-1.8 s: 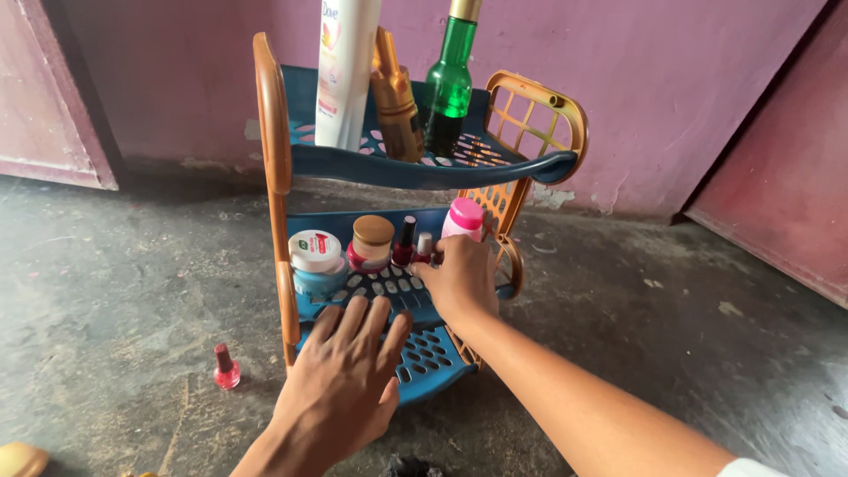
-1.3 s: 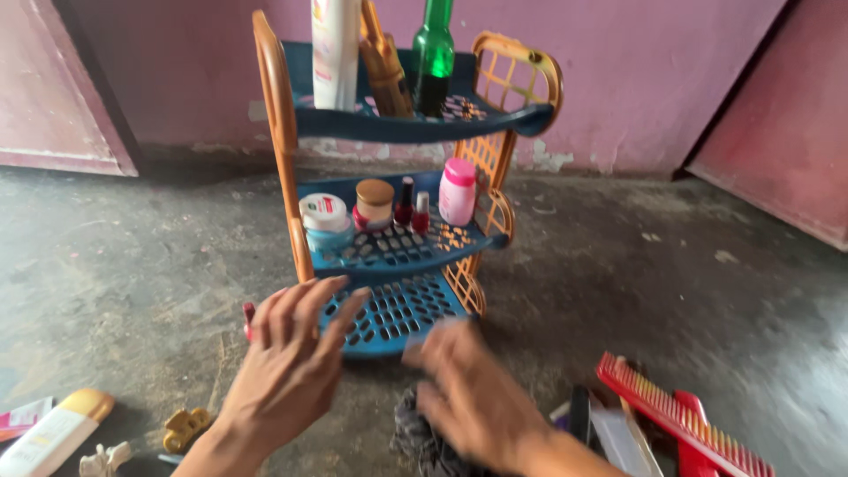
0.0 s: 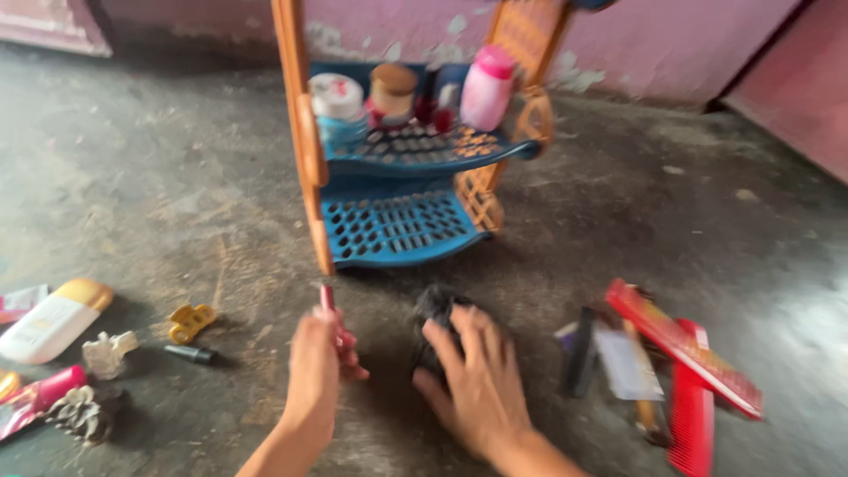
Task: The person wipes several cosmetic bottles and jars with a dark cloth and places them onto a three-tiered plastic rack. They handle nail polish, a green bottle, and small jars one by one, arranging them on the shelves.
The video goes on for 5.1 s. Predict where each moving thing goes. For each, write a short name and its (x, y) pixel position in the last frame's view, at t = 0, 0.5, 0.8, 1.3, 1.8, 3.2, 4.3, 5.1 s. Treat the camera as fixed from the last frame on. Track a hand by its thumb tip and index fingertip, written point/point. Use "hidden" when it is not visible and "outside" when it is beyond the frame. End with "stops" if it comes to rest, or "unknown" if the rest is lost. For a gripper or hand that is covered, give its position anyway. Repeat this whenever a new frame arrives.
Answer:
dark cloth: (435, 325) (435, 373) (427, 370) (473, 423) (426, 412) (410, 349) (402, 373) (426, 330)
left hand: (323, 316)/(339, 327) (394, 412)/(415, 368) (409, 414)/(406, 398) (404, 423)/(427, 381) (409, 412)/(413, 371) (401, 405)/(382, 350) (382, 409)/(388, 363) (368, 349)/(368, 301)
right hand: (422, 376)/(433, 324) (450, 446)/(429, 387) (445, 405)/(434, 373) (474, 383)/(450, 409) (429, 380)/(438, 374) (397, 365)/(406, 343) (387, 423)/(409, 366) (425, 310)/(417, 309)

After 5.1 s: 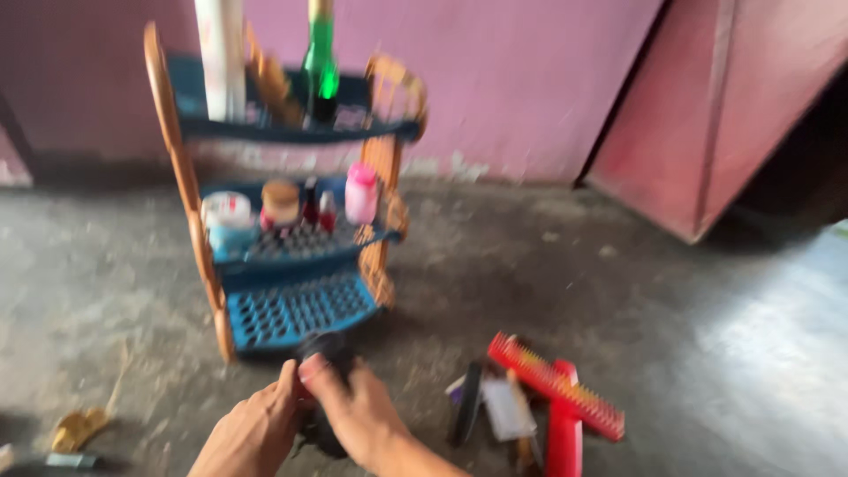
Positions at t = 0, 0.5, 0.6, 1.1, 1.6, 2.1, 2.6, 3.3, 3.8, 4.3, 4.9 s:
red nail polish bottle with reddish cap: hidden hidden (391, 155) (364, 234) (322, 216) (313, 231) (314, 225) (316, 215) stops
dark cloth: (325, 384) (510, 184) (539, 223) (547, 255) (483, 238) (432, 236) (428, 249) (451, 211) (479, 239) (316, 315) (290, 356)
yellow hair claw clip: (80, 428) (80, 428) (80, 428) (80, 428) (80, 428) (80, 428) (80, 428) (80, 428) (80, 428) (80, 428) (112, 410)
left hand: (291, 415)/(290, 369) (370, 207)/(367, 190) (325, 200)/(357, 159) (340, 218)/(350, 195) (322, 212)/(309, 189) (305, 218)/(302, 201) (297, 218)/(301, 206) (332, 153)/(321, 153) (306, 202)/(297, 211) (54, 397)/(59, 377) (75, 433)/(106, 369)
right hand: (316, 365)/(318, 367) (471, 175)/(478, 150) (477, 228)/(490, 192) (517, 271)/(500, 236) (451, 243)/(447, 233) (405, 237)/(413, 235) (404, 247)/(405, 241) (422, 221)/(417, 225) (439, 229)/(436, 235) (279, 312)/(291, 307) (260, 368)/(270, 356)

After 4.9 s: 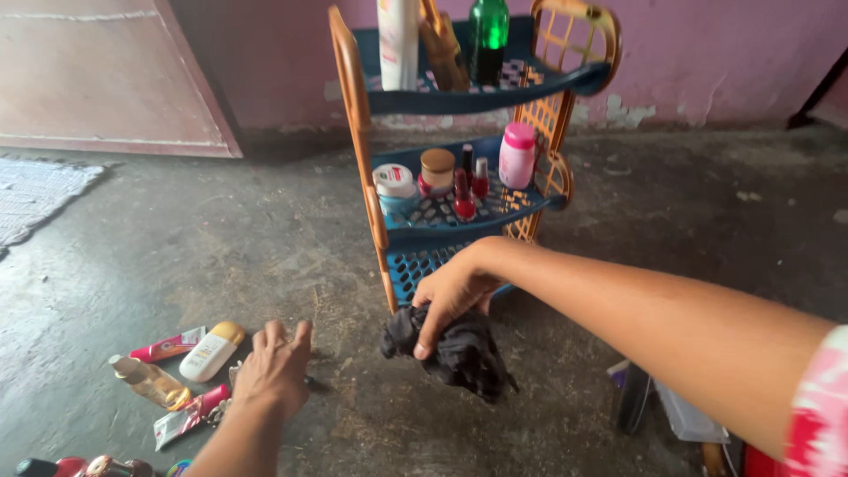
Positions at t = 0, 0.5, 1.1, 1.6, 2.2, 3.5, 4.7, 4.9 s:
dark cloth: (453, 351) (488, 365) (508, 308) (669, 419) (698, 461) outside (639, 454) (594, 409)
yellow hair claw clip: (313, 359) (322, 353) (454, 319) (557, 341) (579, 346) (504, 413) (504, 405) (504, 405)
black eyeliner stick: (315, 384) (315, 384) (315, 384) (315, 384) (315, 384) (315, 384) (389, 380) (402, 369)
left hand: (288, 379)/(303, 331) (325, 365)/(318, 342) (450, 345)/(457, 333) (553, 351)/(523, 354) (551, 351)/(548, 351) (502, 405)/(488, 399) (428, 402)/(417, 382) (499, 434)/(509, 404)
right hand: (425, 356)/(427, 339) (460, 374)/(455, 347) (485, 327)/(493, 278) (641, 440)/(630, 375) (604, 359)/(577, 358) outside/(577, 464) (615, 408)/(577, 373) (598, 418)/(563, 357)

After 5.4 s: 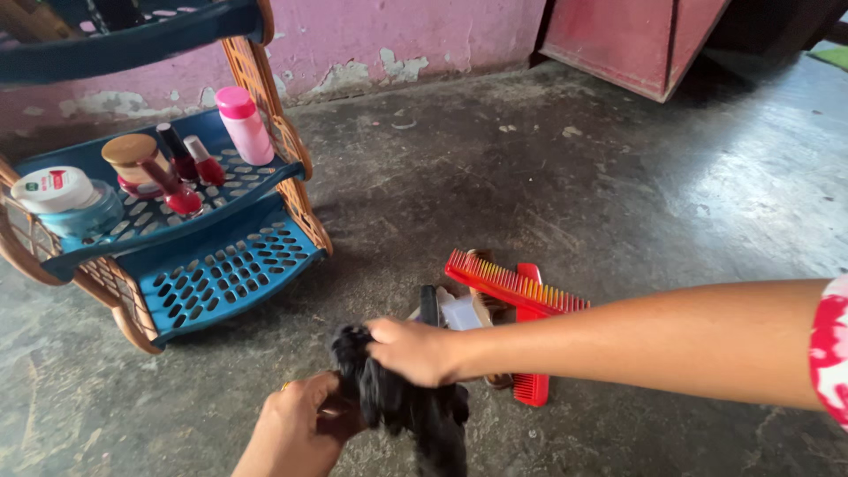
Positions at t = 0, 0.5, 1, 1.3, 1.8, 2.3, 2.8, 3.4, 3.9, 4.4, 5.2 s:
dark cloth: (404, 395) (439, 412) stops
yellow hair claw clip: (280, 399) (280, 399) (280, 399) (280, 399) (280, 399) (280, 399) (280, 399) hidden hidden (275, 400) (335, 356)
black eyeliner stick: (245, 338) (273, 288) (204, 171) (192, 164) (215, 201) hidden hidden hidden hidden hidden hidden
translucent white fine-tooth comb: (461, 313) (461, 313) (461, 313) (461, 313) (461, 313) (461, 313) (461, 313) (444, 307) (439, 325) (421, 325) (415, 325)
black comb: (428, 305) (428, 305) (428, 305) (428, 305) (428, 305) (428, 305) (428, 305) (428, 305) (428, 305) (386, 330) (372, 330)
left hand: (356, 416)/(350, 396) (262, 307)/(264, 311) (196, 224)/(205, 196) (183, 245)/(183, 204) (236, 297)/(251, 291) (302, 335)/(306, 319) (395, 395)/(400, 380) (347, 396)/(349, 380) (353, 398)/(359, 373) (281, 416)/(281, 395) (324, 352)/(334, 351)
right hand: (372, 353)/(369, 361) (353, 331)/(352, 302) (206, 185)/(209, 181) (221, 178)/(219, 161) (245, 188)/(232, 185) (390, 330)/(359, 285) (491, 410)/(454, 359) (458, 367)/(417, 337) (442, 356)/(449, 303) (435, 353)/(417, 313) (341, 373)/(342, 337)

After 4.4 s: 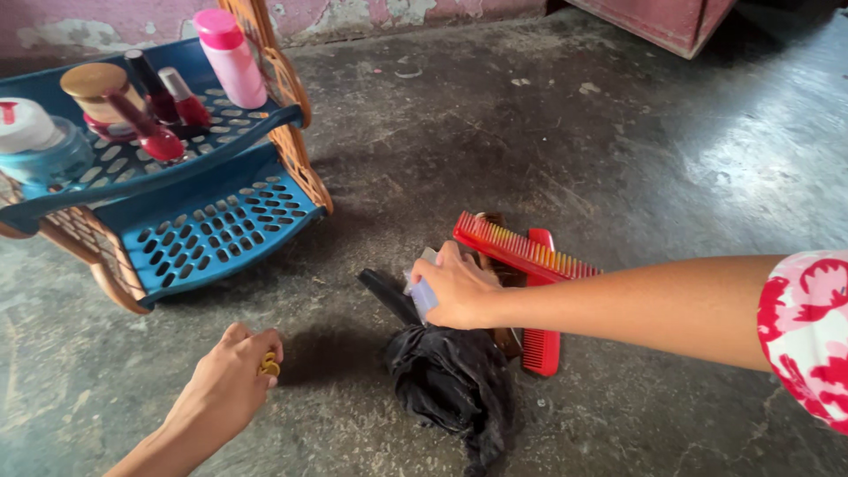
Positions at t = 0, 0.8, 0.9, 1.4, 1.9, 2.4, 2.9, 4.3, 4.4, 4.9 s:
yellow hair claw clip: (269, 364) (333, 321) (341, 324) (242, 115) (219, 88) (212, 136) (185, 130) stops
translucent white fine-tooth comb: (424, 291) (414, 291) (413, 291) stops
black comb: (388, 295) (372, 296) (371, 297) (362, 297) stops
left hand: (275, 381)/(275, 359) (320, 316)/(331, 315) (324, 308)/(340, 311) (218, 232)/(229, 154) (201, 265)/(208, 195) (193, 278)/(205, 230) (160, 402)/(165, 316) outside outside outside
right hand: (436, 319)/(418, 278) (339, 340)/(340, 302) (352, 334)/(344, 300) (250, 156)/(255, 112) (222, 126)/(209, 80) (226, 119)/(195, 113) (183, 260)/(119, 251) (152, 464)/outside (147, 466)/outside (168, 466)/outside

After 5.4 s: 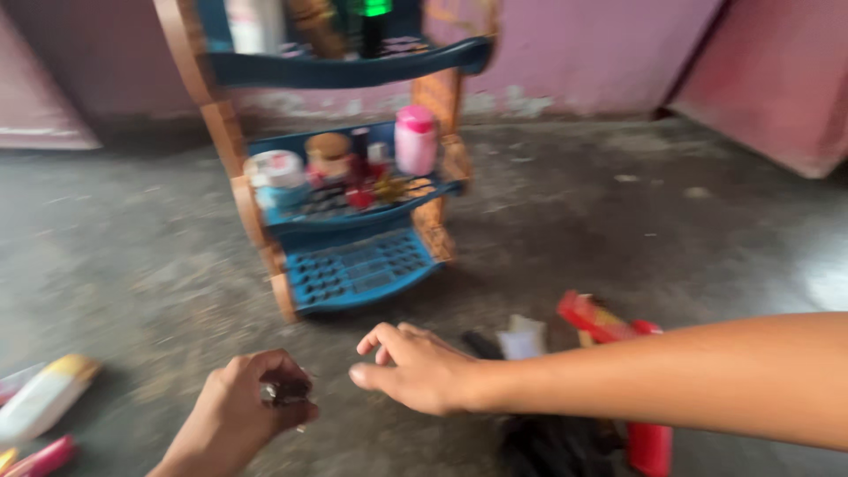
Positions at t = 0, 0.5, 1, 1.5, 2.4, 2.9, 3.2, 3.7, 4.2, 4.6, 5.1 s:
dark cloth: (563, 447) (563, 447) (563, 447) (563, 447) (563, 447) (563, 447) (563, 447) (563, 447) (563, 447) (563, 447) (587, 433)
white hair claw clip: (269, 376) (444, 291) (481, 187) (430, 166) (402, 180) stops
grey-brown flower hair clip: (282, 394) (475, 324) (385, 200) (330, 179) (312, 203) stops
small clear glass bottle: hidden hidden hidden hidden hidden hidden hidden outside outside (398, 416) (467, 403)
left hand: (318, 409)/(300, 385) (447, 316)/(440, 292) (355, 177)/(358, 167) (333, 203)/(324, 166) (304, 221)/(295, 201) (282, 257)/(290, 210) (156, 463)/(154, 418) outside outside (383, 421)/(382, 448) (449, 378)/(426, 431)
right hand: (353, 379)/(359, 357) (465, 290)/(444, 322) (471, 198)/(458, 216) (419, 187)/(441, 175) (401, 193)/(417, 179) (381, 232)/(389, 217) (269, 413)/(273, 385) (262, 421)/(264, 405) (305, 429)/(306, 420) outside/(461, 455) (536, 365)/(513, 353)

